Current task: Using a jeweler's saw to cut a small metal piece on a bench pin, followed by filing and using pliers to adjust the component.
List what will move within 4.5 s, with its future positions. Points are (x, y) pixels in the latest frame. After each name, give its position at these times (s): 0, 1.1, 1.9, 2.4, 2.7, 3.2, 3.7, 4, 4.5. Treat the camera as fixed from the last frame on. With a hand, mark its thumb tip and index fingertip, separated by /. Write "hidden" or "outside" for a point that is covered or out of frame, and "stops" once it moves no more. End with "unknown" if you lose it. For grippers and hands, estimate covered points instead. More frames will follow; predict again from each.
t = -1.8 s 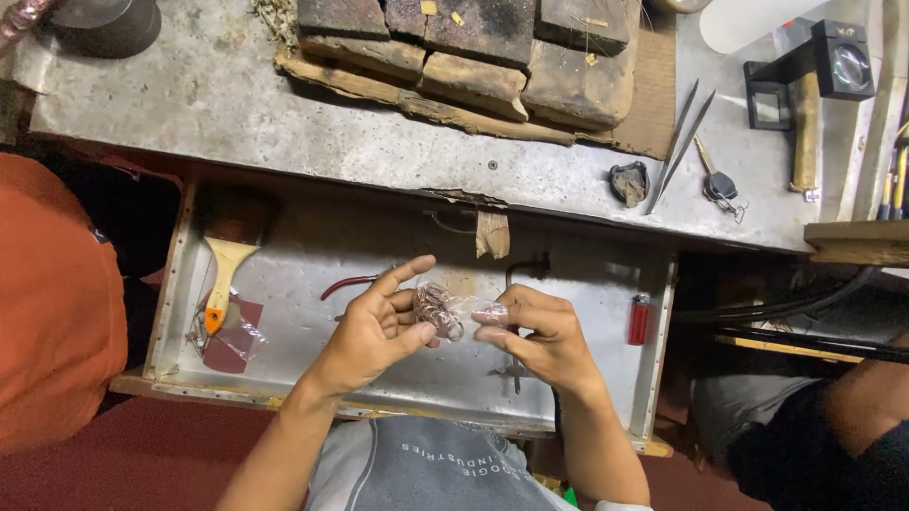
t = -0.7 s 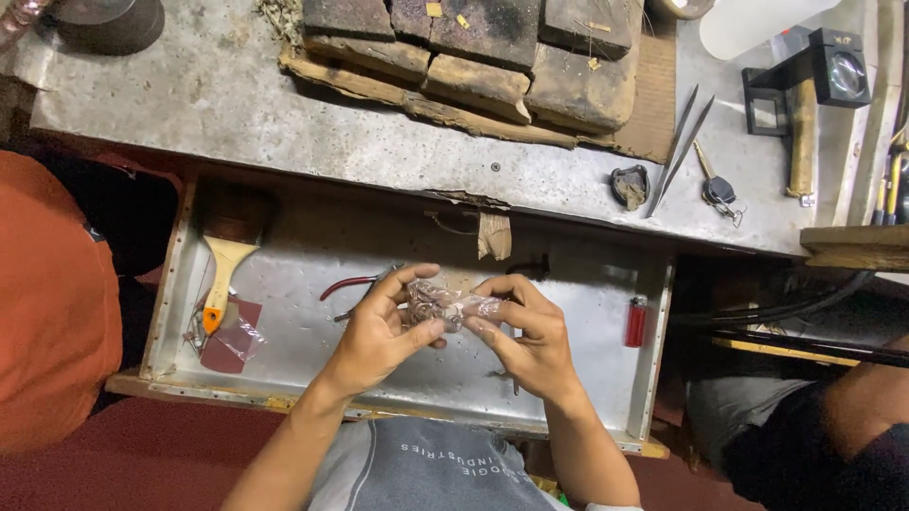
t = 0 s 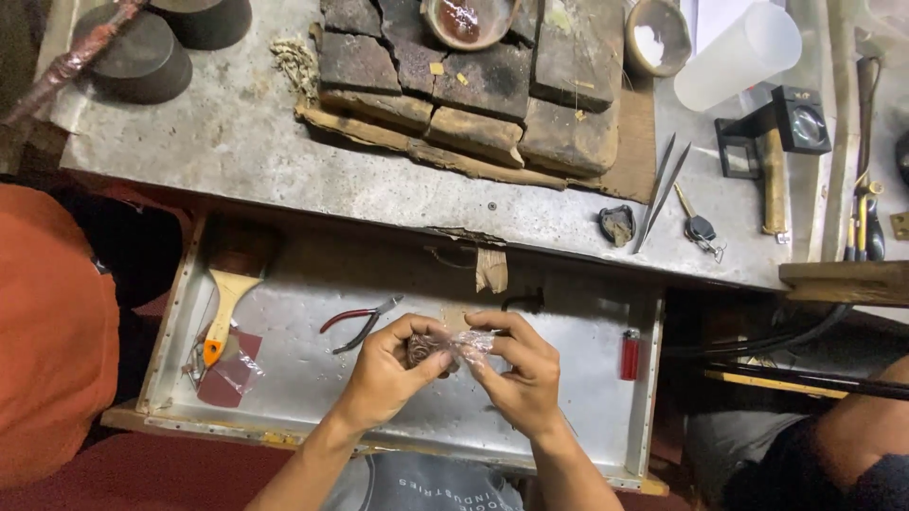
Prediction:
clear plastic bag of copper rings: (443, 349) (234, 136) (227, 132) stops
small metal ring: hidden (482, 340) (463, 355) (468, 361) stops
left hand: (451, 359)/(449, 337) (249, 132)/(224, 105) (460, 364)/(462, 350) (459, 367)/(459, 358) (458, 377)/(457, 351) (460, 370)/(462, 361) (462, 377)/(461, 363) (461, 376)/(460, 362) (457, 370)/(458, 359)
right hand: (466, 351)/(469, 348) (493, 337)/(488, 339) (468, 363)/(468, 350) (476, 364)/(473, 360) (477, 368)/(473, 361) (474, 373)/(474, 363) stops

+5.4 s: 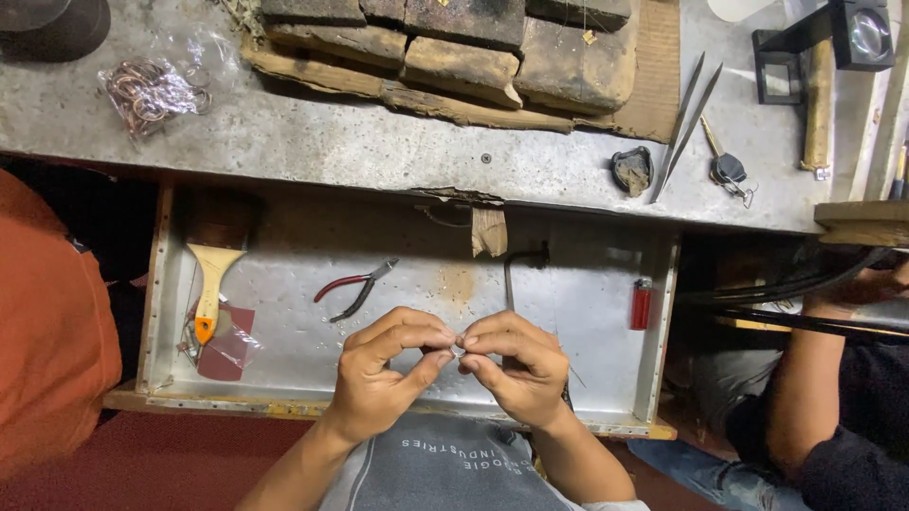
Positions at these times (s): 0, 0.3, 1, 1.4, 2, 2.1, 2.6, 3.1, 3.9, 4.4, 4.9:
small metal ring: (457, 351) (455, 348) (454, 346) (450, 344) (416, 318) (411, 320) (412, 318) (407, 325) stops
left hand: (451, 352)/(449, 341) (448, 349)/(452, 339) (448, 347)/(453, 338) (447, 342)/(450, 335) (408, 312)/(417, 305) (403, 310)/(409, 305) (399, 315)/(407, 310) (402, 317)/(388, 304) (403, 317)/(383, 307) stops
right hand: (464, 359)/(466, 346) (457, 365)/(458, 350) (455, 370)/(460, 346) (456, 359)/(458, 339) (413, 439)/(466, 408) (423, 455)/(470, 419) (418, 459)/(457, 422) (419, 461)/(453, 422) (414, 461)/(449, 421) stops

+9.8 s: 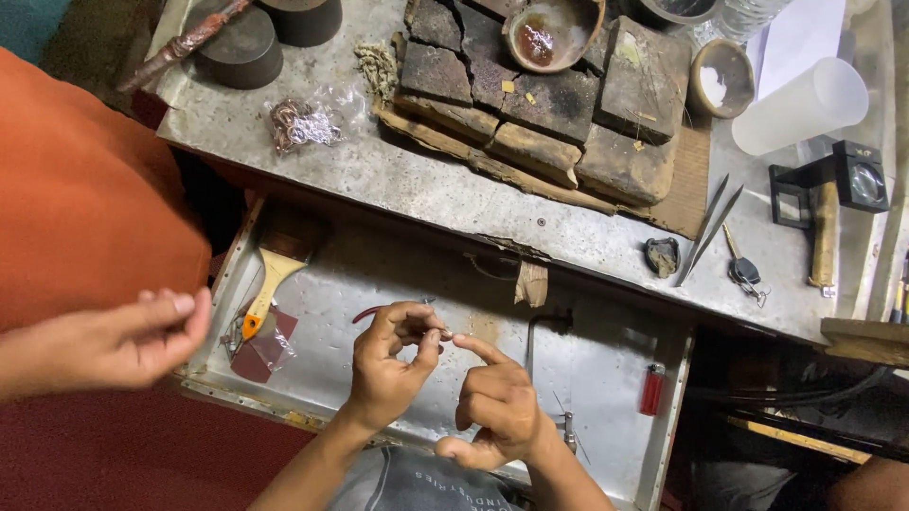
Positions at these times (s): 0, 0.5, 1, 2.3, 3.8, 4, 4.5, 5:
small metal ring: (443, 335) (445, 340) (445, 330) (445, 327) (329, 192) (319, 170) (335, 167) hidden
left hand: (436, 334)/(427, 312) (441, 340)/(453, 324) (442, 344)/(438, 312) (442, 341)/(429, 309) (290, 291)/(300, 274) (295, 223)/(269, 212) (522, 430)/(540, 403) (494, 392)/(490, 389)
right hand: (440, 448)/(465, 426) (437, 442)/(465, 423) (434, 444)/(465, 424) (435, 429)/(469, 412) (445, 408)/(470, 416) (444, 406)/(470, 414) (499, 348)/(476, 338) (496, 391)/(489, 359)

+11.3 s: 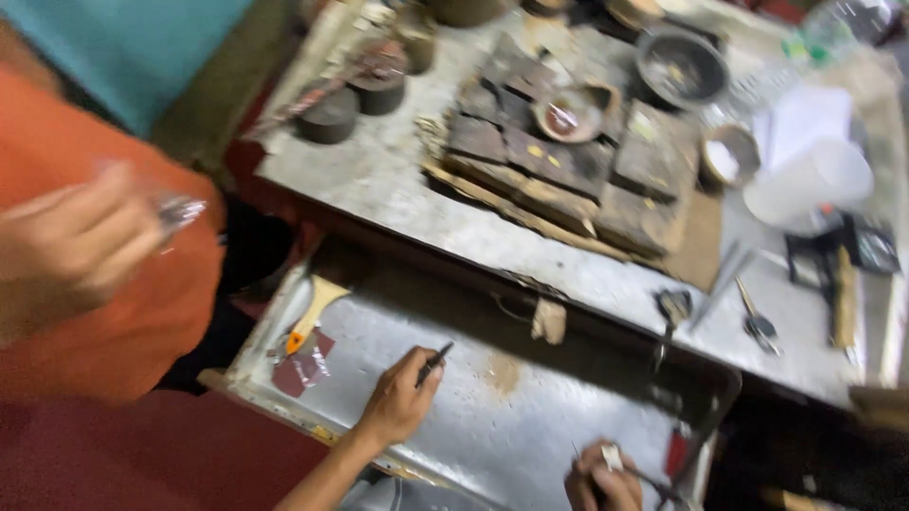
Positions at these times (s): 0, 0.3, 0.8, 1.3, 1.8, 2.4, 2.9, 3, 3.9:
red-handled pliers: (430, 365) (424, 344) (412, 351) (421, 402) (469, 381) (499, 376) (510, 380) stops
jeweler's saw: (710, 433) (797, 491) (790, 495) (765, 484) (674, 447) (659, 478) (701, 470) (700, 469) (693, 465)
left hand: (438, 372)/(438, 370) (435, 346)/(433, 343) (414, 359)/(413, 351) (406, 413)/(409, 404) (487, 396)/(490, 390) (519, 390)/(520, 382) (529, 391)/(530, 377) stops
right hand: (592, 463)/(574, 463) (604, 432)/(588, 429) (612, 429)/(606, 424) (599, 427)/(590, 427) (533, 413)/(536, 408) (527, 394)/(525, 390) (532, 401)/(530, 395) stops

